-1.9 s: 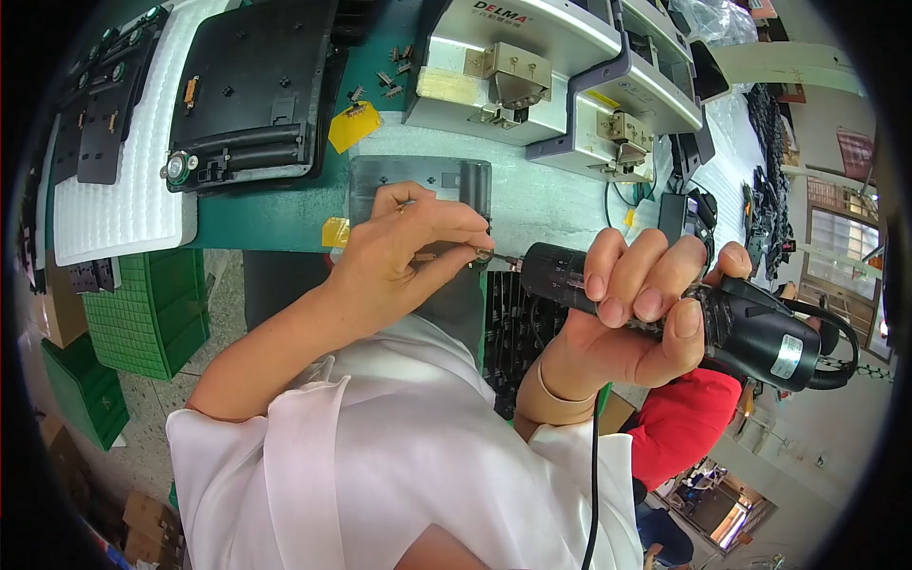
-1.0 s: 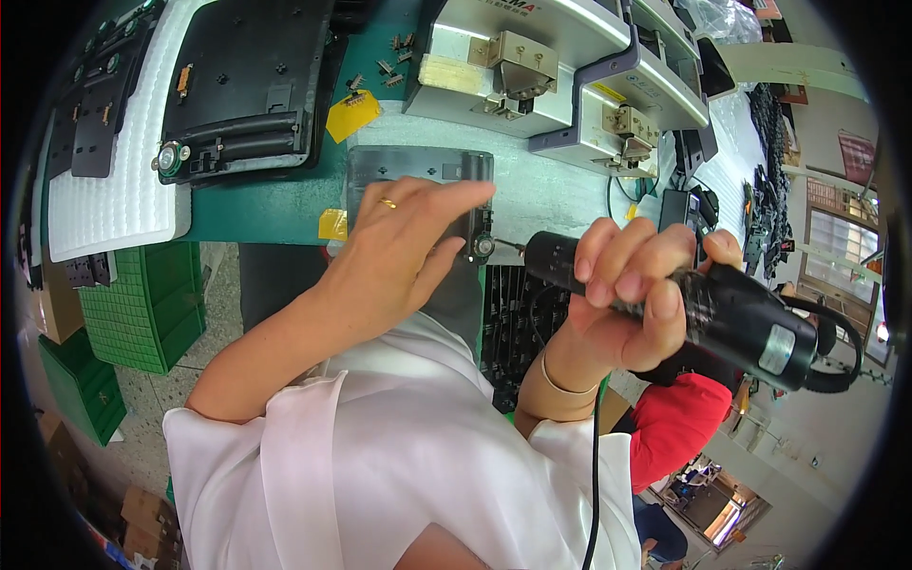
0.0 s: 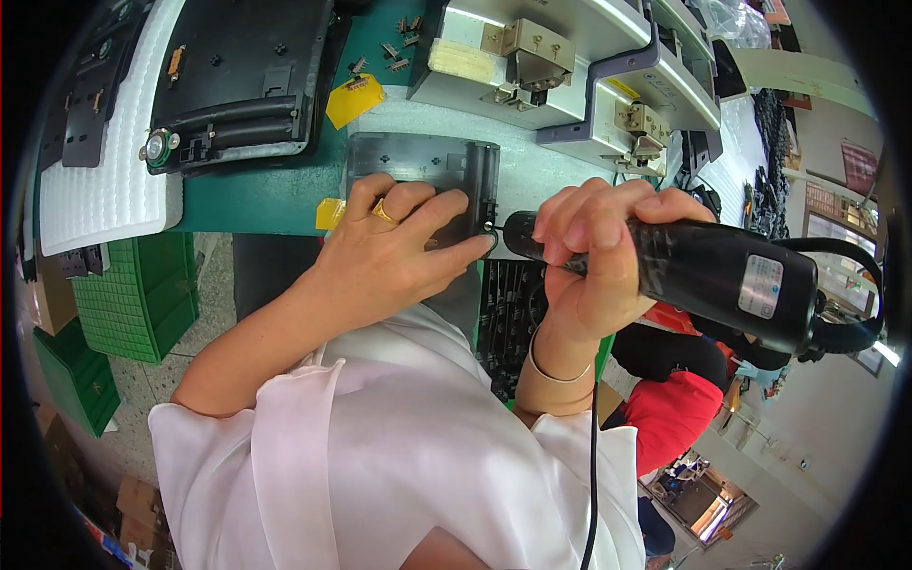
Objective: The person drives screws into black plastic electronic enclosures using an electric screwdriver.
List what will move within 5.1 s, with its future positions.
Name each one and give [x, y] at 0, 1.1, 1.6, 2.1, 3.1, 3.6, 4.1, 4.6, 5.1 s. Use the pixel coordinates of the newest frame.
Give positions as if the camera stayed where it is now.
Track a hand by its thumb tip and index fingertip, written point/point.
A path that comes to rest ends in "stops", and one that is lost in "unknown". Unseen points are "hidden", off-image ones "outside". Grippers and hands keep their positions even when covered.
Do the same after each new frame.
black electric screwdriver: [663, 264] [744, 162] [727, 259] [674, 303] [696, 297] [757, 262] [769, 238] [780, 181] [717, 259]
left hand: [441, 268]/[477, 248] [456, 258]/[493, 234] [453, 254]/[487, 229] [457, 255]/[490, 230] [449, 254]/[484, 231] [446, 254]/[484, 231] [441, 257]/[477, 227] [408, 259]/[441, 228] [405, 258]/[426, 234]
right hand: [603, 216]/[661, 205] [716, 82]/[767, 82] [729, 234]/[771, 177] [643, 274]/[700, 229] [689, 274]/[732, 234] [769, 219]/[795, 224] [776, 189]/[802, 193] [783, 147]/[793, 112] [728, 250]/[758, 184]

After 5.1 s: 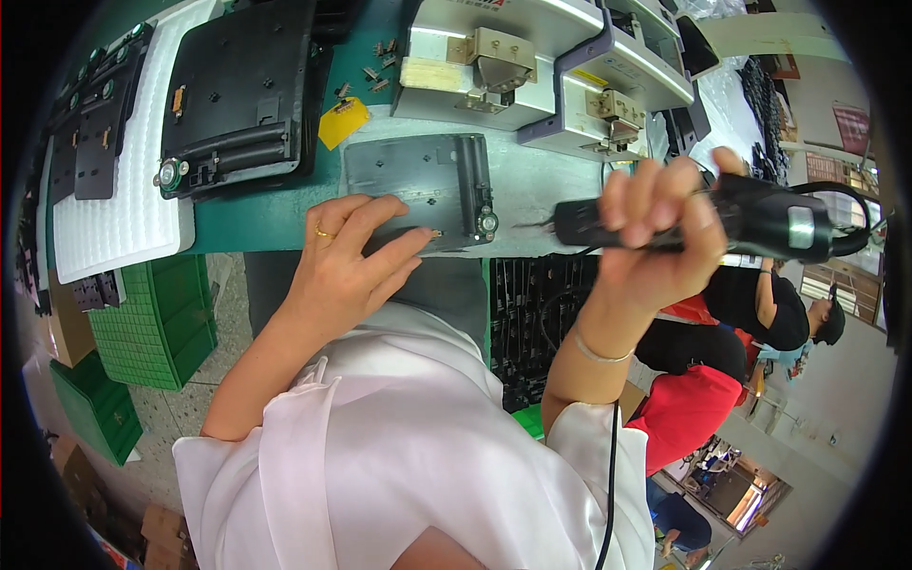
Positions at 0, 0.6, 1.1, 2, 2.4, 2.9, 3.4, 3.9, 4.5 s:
black electric screwdriver: [698, 222] [608, 238] [567, 240] [744, 230] [744, 228] [745, 220] [752, 191] [580, 260] [556, 258]
right hand: [707, 210]/[729, 141] [521, 209]/[580, 145] [454, 213]/[525, 182] [751, 187]/[778, 188] [749, 187]/[776, 186] [750, 177]/[779, 176] [747, 150]/[770, 140] [534, 242]/[607, 173] [466, 238]/[565, 177]

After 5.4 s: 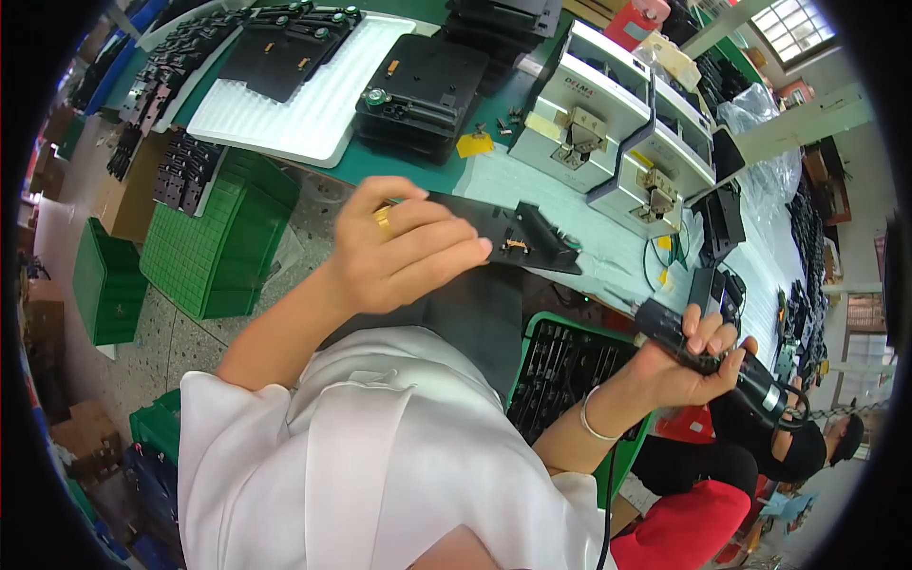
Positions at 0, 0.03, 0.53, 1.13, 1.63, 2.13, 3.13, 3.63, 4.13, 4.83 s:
black electric screwdriver: [712, 362] [714, 362] [679, 281] [634, 231] [657, 247] [716, 207] [682, 93] [704, 211] [677, 242] [656, 240]
black plastic enclosure panel: [492, 234] [499, 226] [416, 68] [421, 80] stops
black plastic enclosure panel: [295, 60] [295, 60] [295, 60] [295, 60] [295, 60] [295, 58] [417, 227] [513, 222] [516, 211] [516, 211]
left hand: [461, 246]/[477, 240] [458, 248]/[474, 241] [342, 42]/[346, 53] [381, 113]/[344, 80] [312, 105]/[261, 66] [287, 96]/[250, 61] [359, 330]/[349, 208] [468, 272]/[500, 208] [511, 291]/[543, 271] [511, 283]/[540, 271]
right hand: [737, 356]/[755, 334] [738, 359]/[755, 337] [670, 264]/[691, 240] [599, 207]/[633, 190] [647, 221]/[668, 207] [720, 180]/[749, 172] [649, 65]/[667, 60] [700, 188]/[722, 163] [663, 221]/[693, 206] [617, 213]/[660, 216]

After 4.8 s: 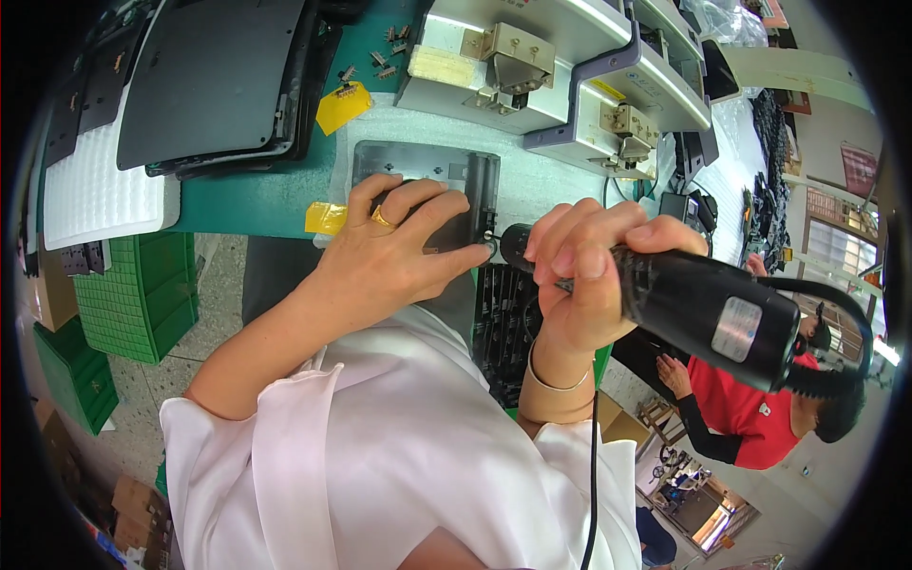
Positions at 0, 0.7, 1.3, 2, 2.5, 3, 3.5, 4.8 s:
black electric screwdriver: [648, 289] [653, 259] [726, 165] [727, 117] [669, 304] [658, 305] [662, 315] [685, 340]
left hand: [441, 271]/[474, 258] [444, 269]/[482, 254] [451, 262]/[486, 242] [450, 263]/[485, 241] [442, 257]/[477, 237] unknown
right hand: [590, 248]/[654, 228] [580, 227]/[659, 187] [713, 92]/[769, 97] [679, 42]/[744, 32] [644, 278]/[704, 226] [635, 284]/[695, 231] [648, 300]/[704, 247] [696, 359]/[765, 287]

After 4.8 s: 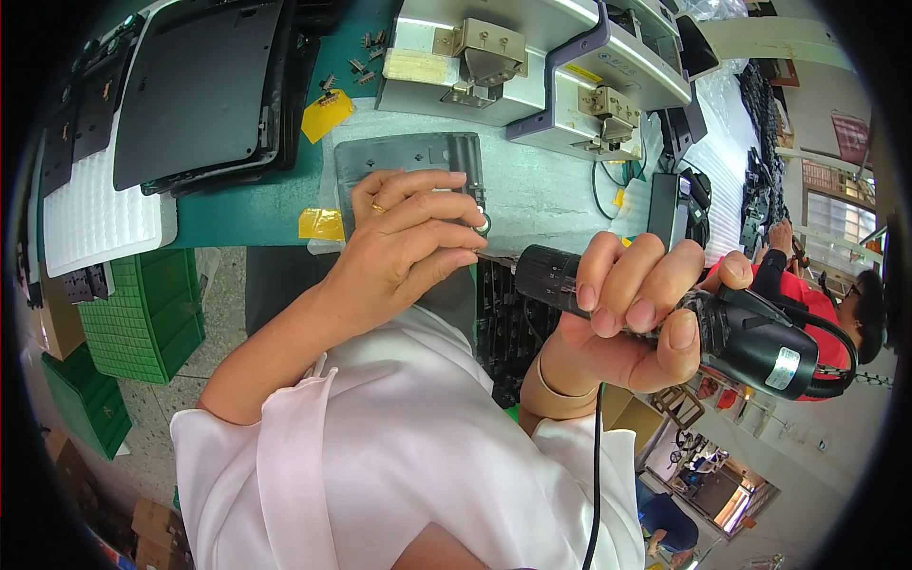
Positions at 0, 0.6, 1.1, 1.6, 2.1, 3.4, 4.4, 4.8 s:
black electric screwdriver: [677, 313] [676, 312] [666, 294] [650, 276] [659, 294] [636, 277] [646, 245] [648, 247]
left hand: [464, 261]/[468, 248] [461, 262]/[468, 251] [461, 262]/[484, 222] [455, 259]/[473, 232] [462, 258]/[469, 241] [458, 256]/[473, 230] [457, 255]/[476, 238] [456, 255]/[475, 239]
right hand: [690, 332]/[756, 252] [691, 330]/[755, 247] [655, 285]/[706, 223] [621, 253]/[676, 202] [655, 287]/[707, 224] [590, 249]/[666, 197] [631, 216]/[688, 171] [634, 219]/[693, 175]

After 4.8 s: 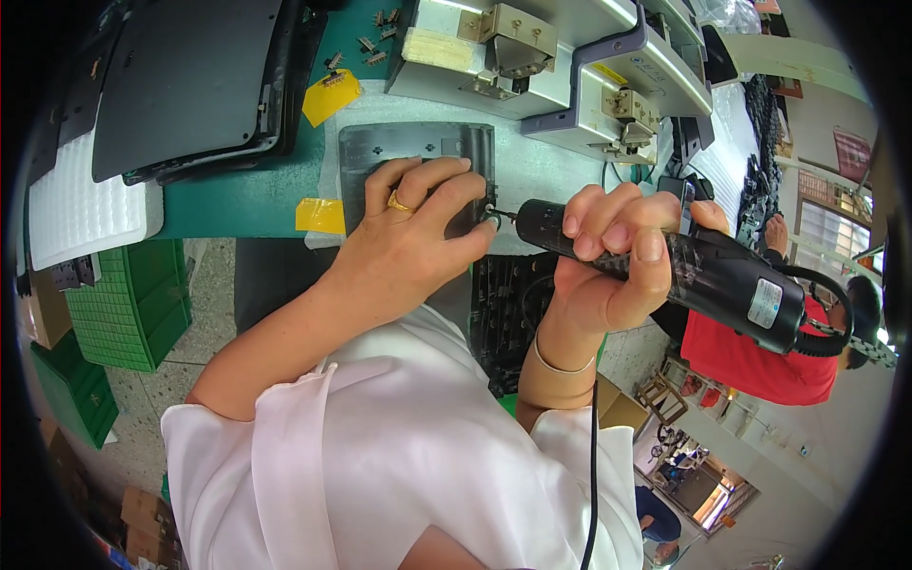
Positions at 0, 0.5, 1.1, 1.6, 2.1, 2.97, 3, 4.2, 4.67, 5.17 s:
black electric screwdriver: [670, 265] [653, 283] [694, 280] [756, 253] [777, 196] [634, 279] [633, 278] [757, 273] [755, 247] [773, 191]
left hand: [461, 251]/[483, 237] [458, 253]/[477, 239] [459, 251]/[478, 235] [455, 251]/[480, 235] [454, 257]/[479, 236] [408, 259]/[423, 239] [408, 259]/[422, 239] [412, 257]/[415, 231] stops
right hand: [660, 237]/[718, 195] [585, 297]/[674, 215] [691, 268]/[751, 224] [766, 203]/[796, 215] [762, 149]/[795, 143] [589, 255]/[659, 190] [582, 251]/[652, 186] [775, 252]/[753, 243] [766, 208]/[794, 210] [767, 136]/[789, 142]

